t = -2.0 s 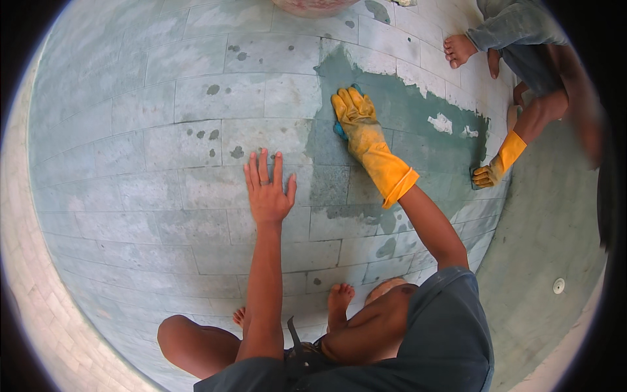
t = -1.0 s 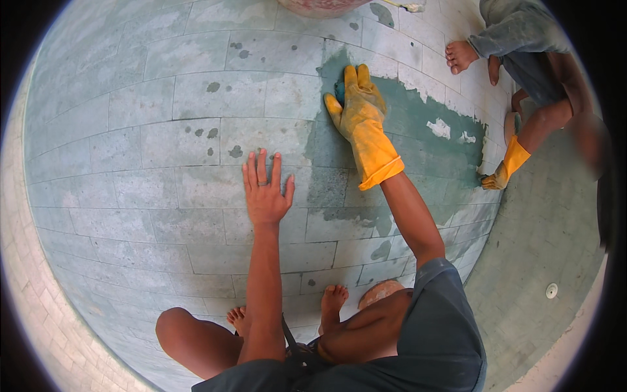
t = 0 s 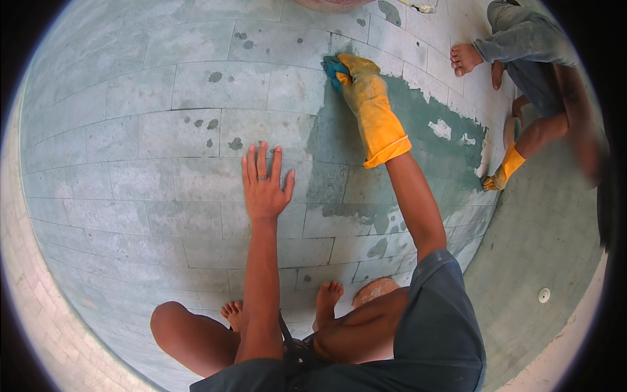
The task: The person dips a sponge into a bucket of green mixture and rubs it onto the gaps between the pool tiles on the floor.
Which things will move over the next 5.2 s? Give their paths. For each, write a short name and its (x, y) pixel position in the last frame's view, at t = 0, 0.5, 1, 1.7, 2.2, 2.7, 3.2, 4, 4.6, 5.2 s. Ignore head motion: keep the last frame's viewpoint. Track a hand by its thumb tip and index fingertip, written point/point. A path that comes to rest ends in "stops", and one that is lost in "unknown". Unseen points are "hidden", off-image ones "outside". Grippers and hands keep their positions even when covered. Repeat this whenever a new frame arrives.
blue sponge: (334, 71) (328, 87) (351, 67) (317, 107) (332, 135) (334, 69) (343, 48) (400, 94) (329, 91) (384, 67)
right hand: (340, 73)/(340, 57) (348, 84)/(345, 70) (358, 67)/(356, 58) (333, 96)/(326, 86) (344, 134)/(332, 122) (341, 69)/(336, 58) (343, 58)/(341, 44) (391, 103)/(393, 90) (333, 88)/(328, 78) (376, 75)/(372, 61)

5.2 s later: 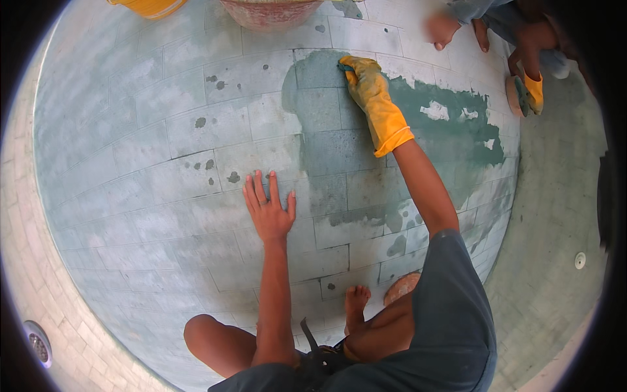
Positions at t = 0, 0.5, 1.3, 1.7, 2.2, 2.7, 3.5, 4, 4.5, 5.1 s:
blue sponge: (346, 67) (354, 77) (344, 91) (348, 109) (377, 94) (403, 81) (392, 87) (372, 92) (408, 162) (438, 259)
right hand: (341, 77)/(333, 65) (351, 87)/(347, 77) (348, 103)/(342, 91) (367, 108)/(363, 96) (357, 120)/(350, 109) (398, 88)/(396, 77) (386, 96)/(381, 83) (365, 105)/(360, 92) (332, 140)/(325, 130) (432, 264)/(437, 248)

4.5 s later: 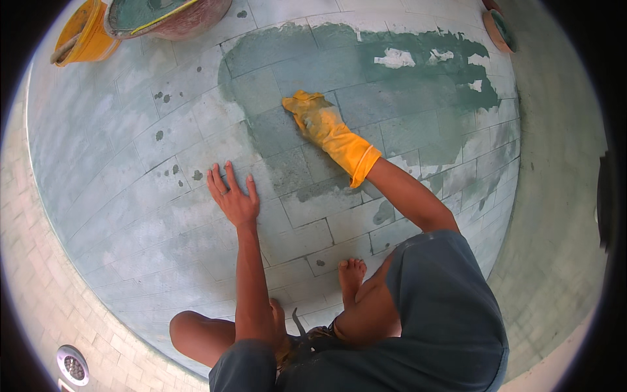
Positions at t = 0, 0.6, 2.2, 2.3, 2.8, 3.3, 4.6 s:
blue sponge: (385, 119) (434, 228) hidden hidden hidden hidden (444, 289)
left hand: (252, 174)/(232, 159) (254, 160)/(232, 145) (266, 175)/(249, 161) (267, 176)/(251, 161) (269, 174)/(253, 160) (270, 173)/(254, 159) (263, 207)/(246, 183)
right hand: (304, 108)/(294, 100) (428, 234)/(432, 216) (432, 265)/(432, 264) (433, 266)/(433, 265) (435, 267)/(433, 265) (436, 267)/(433, 264) (441, 293)/(443, 281)

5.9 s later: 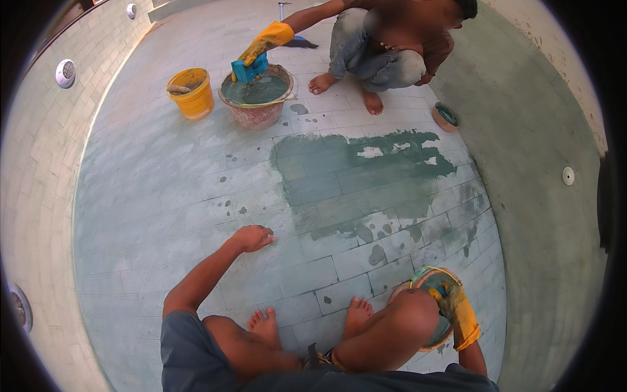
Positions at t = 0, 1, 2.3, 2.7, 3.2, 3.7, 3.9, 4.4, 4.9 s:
blue sponge: (440, 292) (439, 274) (445, 291) (433, 304) (430, 301) (435, 298) stops
left hand: (274, 239)/(270, 236) (265, 246)/(263, 242) (264, 242)/(264, 237) (260, 245)/(259, 239) stops
right hand: (434, 293)/(439, 292) (436, 283)/(439, 267) (443, 296)/(440, 287) (430, 302)/(429, 303) (421, 298)/(424, 303) (427, 294)/(430, 303) (427, 292)/(430, 300) (432, 297)/(436, 301) (434, 298)/(438, 297)

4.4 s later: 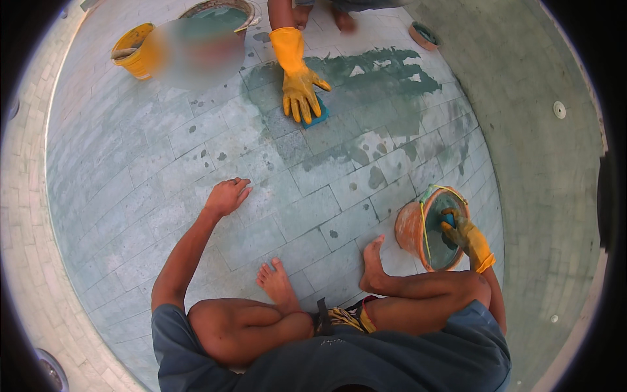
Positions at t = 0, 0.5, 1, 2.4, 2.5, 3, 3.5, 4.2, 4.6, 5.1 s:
blue sponge: (449, 220) (447, 220) (446, 225) (420, 164) (432, 167) (465, 220) (463, 224) (456, 223) (452, 196) (363, 157)
left hand: (249, 190)/(247, 184) (249, 191)/(246, 184) (250, 191)/(248, 185) (257, 199)/(254, 192) (261, 197)/(259, 190) (256, 187)/(256, 181) (256, 189)/(255, 182) (257, 189)/(257, 183) (278, 180)/(277, 173) (365, 170)/(352, 166)
right hand: (444, 219)/(447, 223) (446, 219)/(449, 219) (445, 223)/(448, 218) (445, 147)/(410, 132) (454, 151)/(422, 136) (467, 207)/(469, 205) (472, 206)/(461, 210) (476, 214)/(464, 211) (480, 201)/(469, 188) (397, 155)/(381, 140)

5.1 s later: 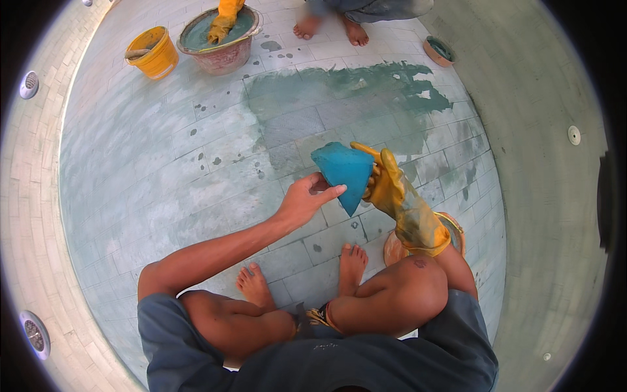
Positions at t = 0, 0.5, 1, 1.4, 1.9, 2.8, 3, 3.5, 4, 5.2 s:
blue sponge: (345, 173) (350, 160) (394, 94) (374, 83) (354, 100) (396, 113) (390, 122) (311, 168) (411, 112) (309, 155)
left hand: (345, 188)/(337, 182) (322, 190)/(311, 179) (260, 223)/(251, 179) unknown
right hand: (378, 174)/(365, 157) (356, 166)/(349, 152) (395, 101)/(400, 92) (367, 86)/(379, 85) (355, 109)/(356, 93) (395, 122)/(395, 111) (389, 131)/(391, 117) (317, 175)/(315, 156) (404, 119)/(406, 114) (311, 158)/(309, 152)

